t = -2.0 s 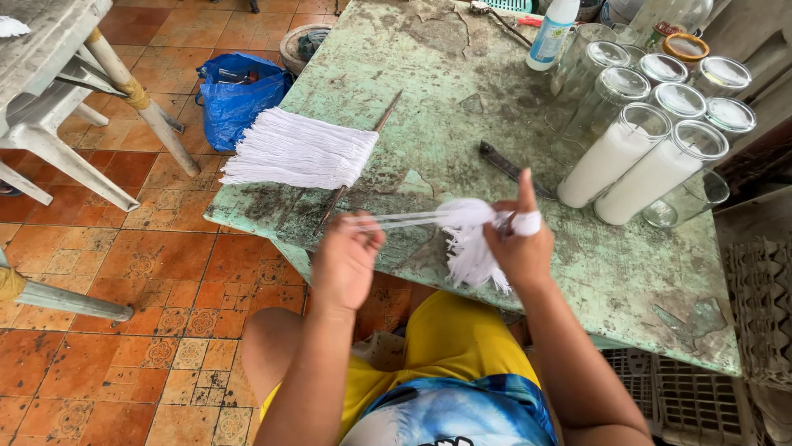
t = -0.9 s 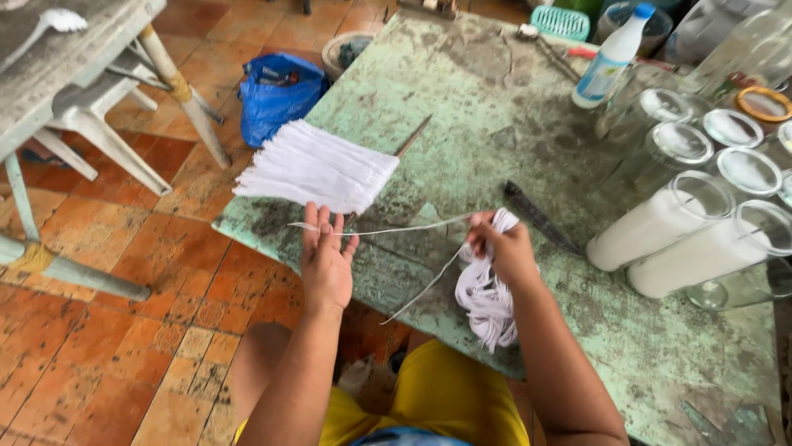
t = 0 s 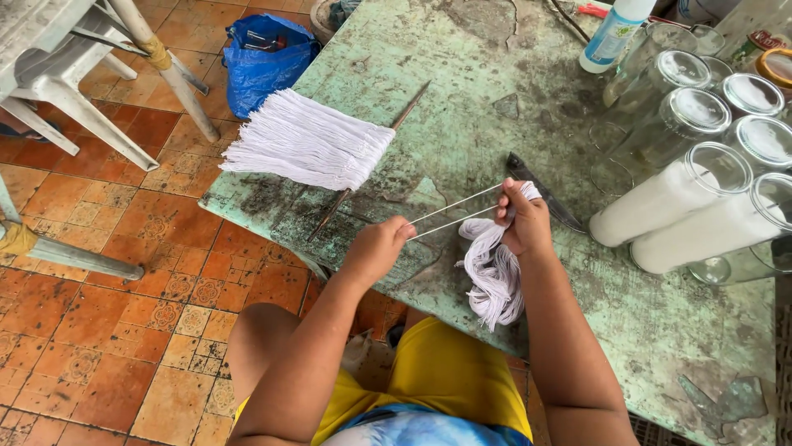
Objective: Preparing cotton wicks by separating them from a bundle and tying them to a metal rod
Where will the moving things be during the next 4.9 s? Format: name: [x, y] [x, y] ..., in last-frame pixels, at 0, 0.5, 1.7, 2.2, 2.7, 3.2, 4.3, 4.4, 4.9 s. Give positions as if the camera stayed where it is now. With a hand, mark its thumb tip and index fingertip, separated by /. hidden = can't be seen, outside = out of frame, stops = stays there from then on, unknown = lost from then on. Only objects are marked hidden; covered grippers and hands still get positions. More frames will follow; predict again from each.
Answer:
small bunch of knotted white wicks: [526, 193] [530, 194] [538, 196] [475, 217] [485, 219] [454, 245] [482, 216] [483, 218] [480, 244]
single white wick strand: [455, 211] [450, 219] [448, 200] [426, 242] [444, 223] [433, 243] [448, 219] [455, 218] [440, 256]
left hand: [410, 232]/[410, 234] [364, 234]/[363, 231] [352, 228]/[349, 224] [405, 205]/[412, 199] [439, 228]/[442, 223] [464, 245]/[464, 236] [442, 223]/[441, 223] [445, 222]/[444, 220] [462, 231]/[459, 231]
right hand: [507, 177]/[504, 187] [515, 176]/[512, 185] [542, 175]/[535, 176] [437, 227]/[438, 229] [444, 222]/[446, 221] [443, 233]/[441, 236] [459, 214]/[457, 218] [473, 206]/[468, 215] [442, 266]/[440, 263]

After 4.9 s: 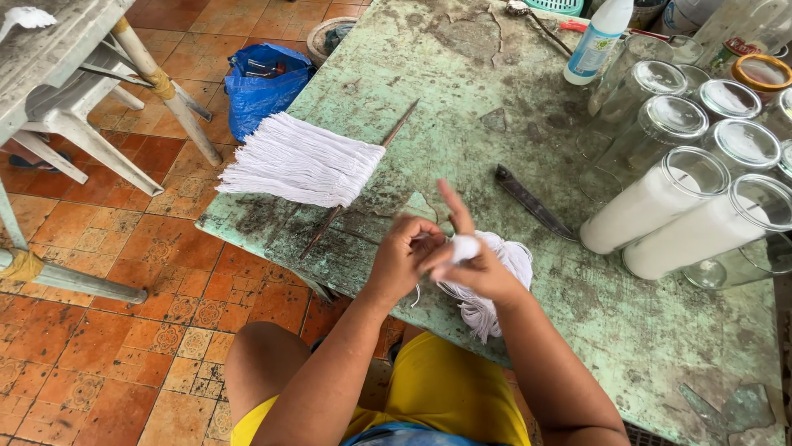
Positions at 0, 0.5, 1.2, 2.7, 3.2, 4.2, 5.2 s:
small bunch of knotted white wicks: [464, 249] [577, 202] [490, 216] [472, 227] [460, 236] [484, 232] [484, 230]
single white wick strand: hidden hidden hidden [401, 245] [422, 249] [413, 238] [423, 236]
left hand: [447, 238]/[445, 238] [426, 245]/[428, 241] [433, 249]/[432, 247] [411, 248]/[413, 245] [421, 252]/[420, 256] [343, 254]/[342, 253] [355, 263]/[350, 264]
right hand: [429, 272]/[426, 269] [521, 225]/[559, 157] [465, 253]/[463, 192] [431, 244]/[431, 232] [423, 253]/[423, 244] [480, 201]/[479, 208] [483, 201]/[480, 204]

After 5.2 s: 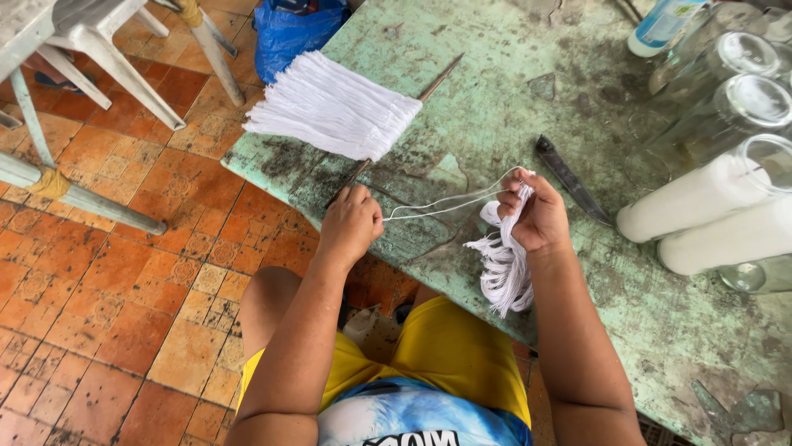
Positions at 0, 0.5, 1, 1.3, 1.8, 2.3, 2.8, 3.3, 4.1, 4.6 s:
small bunch of knotted white wicks: [517, 204] [575, 181] [491, 212] [498, 207] [489, 211] [511, 202] [511, 202] [503, 208] [510, 251] [612, 222]
single white wick strand: [452, 202] [451, 185] [448, 215] [451, 210] [455, 216] [471, 207] [470, 202] [476, 203] [475, 260] hidden
left hand: [377, 221]/[372, 221] [357, 208]/[353, 212] [459, 218]/[463, 200] [449, 217]/[447, 217] [488, 211]/[487, 213] [464, 210]/[460, 207] [465, 207]/[461, 207] [464, 202]/[463, 200] [443, 274]/[441, 276] [416, 244]/[415, 254]
right hand: [522, 173]/[518, 176] [545, 169]/[549, 167] [458, 215]/[456, 215] [462, 211]/[460, 211] [471, 210]/[469, 209] [476, 200]/[473, 207] [475, 205]/[472, 203] [501, 197]/[495, 209] [554, 210]/[535, 174] [562, 221]/[614, 181]

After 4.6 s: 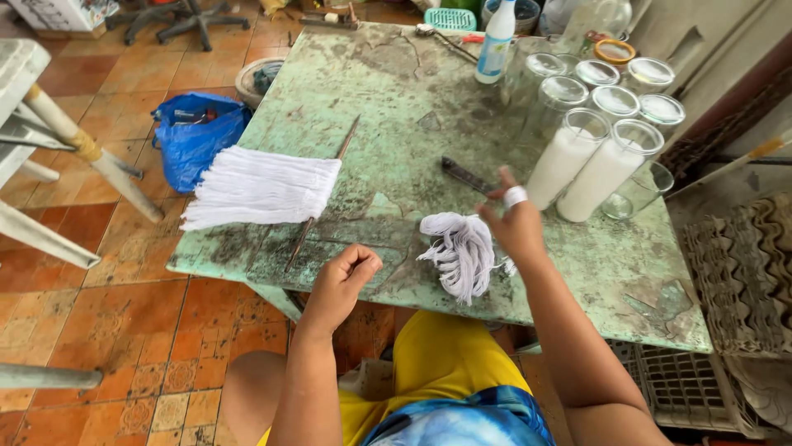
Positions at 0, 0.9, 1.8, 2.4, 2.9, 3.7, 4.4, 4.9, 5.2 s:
thick bundle of white cotton wicks: [462, 253] [432, 266] [444, 259] stops
small bunch of knotted white wicks: [514, 197] [468, 259] [427, 270] [425, 271] [465, 267] stops
single white wick strand: hidden hidden [383, 249] [394, 323] [410, 242] [396, 243] [405, 245] stops
left hand: [376, 260]/[378, 269] [413, 262]/[406, 259] [360, 241]/[361, 241] [412, 288]/[416, 238] [372, 260]/[371, 259] [428, 294]/[423, 293] [365, 274]/[362, 275] [350, 275]/[352, 272] [360, 282]/[359, 287]
right hand: [480, 210]/[501, 168] [436, 259]/[445, 218] [402, 261]/[399, 262] [399, 287]/[395, 282] [471, 219]/[466, 215] [485, 216]/[476, 203] [495, 214]/[481, 202] stops

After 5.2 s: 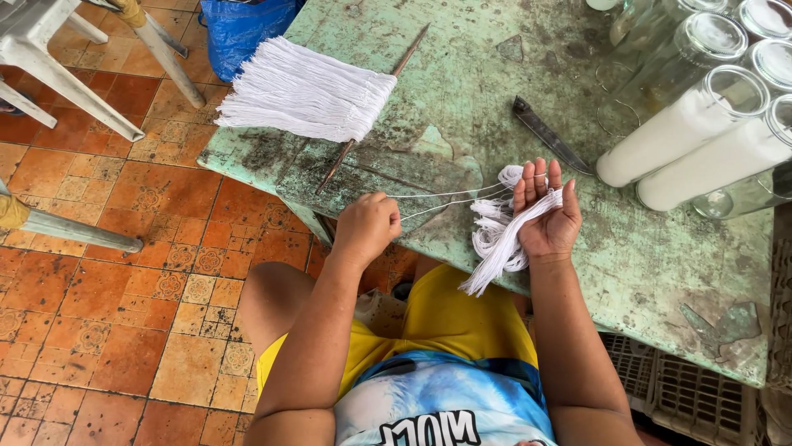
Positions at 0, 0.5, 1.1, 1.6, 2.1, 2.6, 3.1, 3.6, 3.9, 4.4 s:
small bunch of knotted white wicks: [510, 235] [509, 233] [539, 228] [575, 194] [474, 234] [495, 237] [444, 259] [487, 234] [494, 231] [466, 243]
single white wick strand: [448, 197] [440, 197] [443, 190] [446, 192] [413, 278] [415, 274] [416, 278] [441, 227] [442, 222] [445, 222]
left hand: [394, 221]/[392, 227] [377, 197]/[372, 199] [380, 188]/[374, 168] [378, 189]/[368, 166] [419, 204]/[436, 203] [425, 220]/[422, 213] [443, 229]/[445, 227] [431, 231]/[429, 227] [431, 228]/[433, 228] [433, 227]/[435, 223]
right hand: [572, 181]/[553, 162] [557, 179]/[541, 164] [556, 187]/[567, 170] [544, 165]/[569, 142] [431, 218]/[434, 187] [442, 222]/[453, 190] [438, 226]/[432, 222] [449, 221]/[446, 219] [447, 218]/[455, 221] [474, 211]/[467, 222]

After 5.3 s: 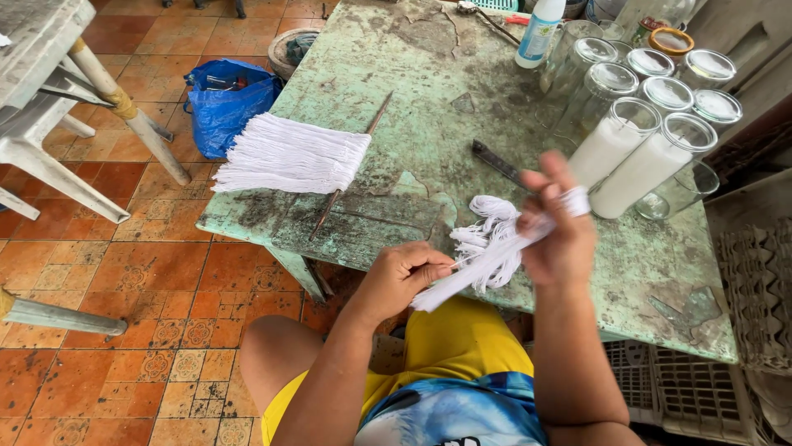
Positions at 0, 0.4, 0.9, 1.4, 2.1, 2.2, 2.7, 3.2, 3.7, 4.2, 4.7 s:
thick bundle of white cotton wicks: [488, 230] [488, 230] [476, 239] [465, 240] [475, 245] [494, 243] [512, 222] stops
small bunch of knotted white wicks: [501, 250] [538, 202] [530, 214] [518, 224] [531, 217] [547, 209] [460, 236] [493, 243] [468, 251] [475, 254] [472, 257]
single white wick strand: hidden hidden hidden hidden [408, 221] [397, 210] [412, 246] [383, 270] [445, 231] [430, 218] [434, 223]
left hand: [451, 268]/[453, 266] [430, 254]/[432, 250] [434, 238]/[432, 234] [437, 235]/[434, 230] [360, 212]/[367, 216] [297, 205]/[302, 208] [408, 228]/[404, 230] [253, 229]/[251, 223] [430, 233]/[439, 243] [361, 227]/[358, 224] [382, 232]/[379, 222]
right hand: [548, 187]/[549, 156] [498, 224]/[539, 171] [481, 230]/[519, 173] [470, 237]/[507, 178] [491, 228]/[522, 173] [508, 225]/[539, 171] [411, 257]/[414, 228] [468, 231]/[468, 225] [466, 223]/[463, 229] [503, 204]/[501, 207] [507, 205]/[499, 207]

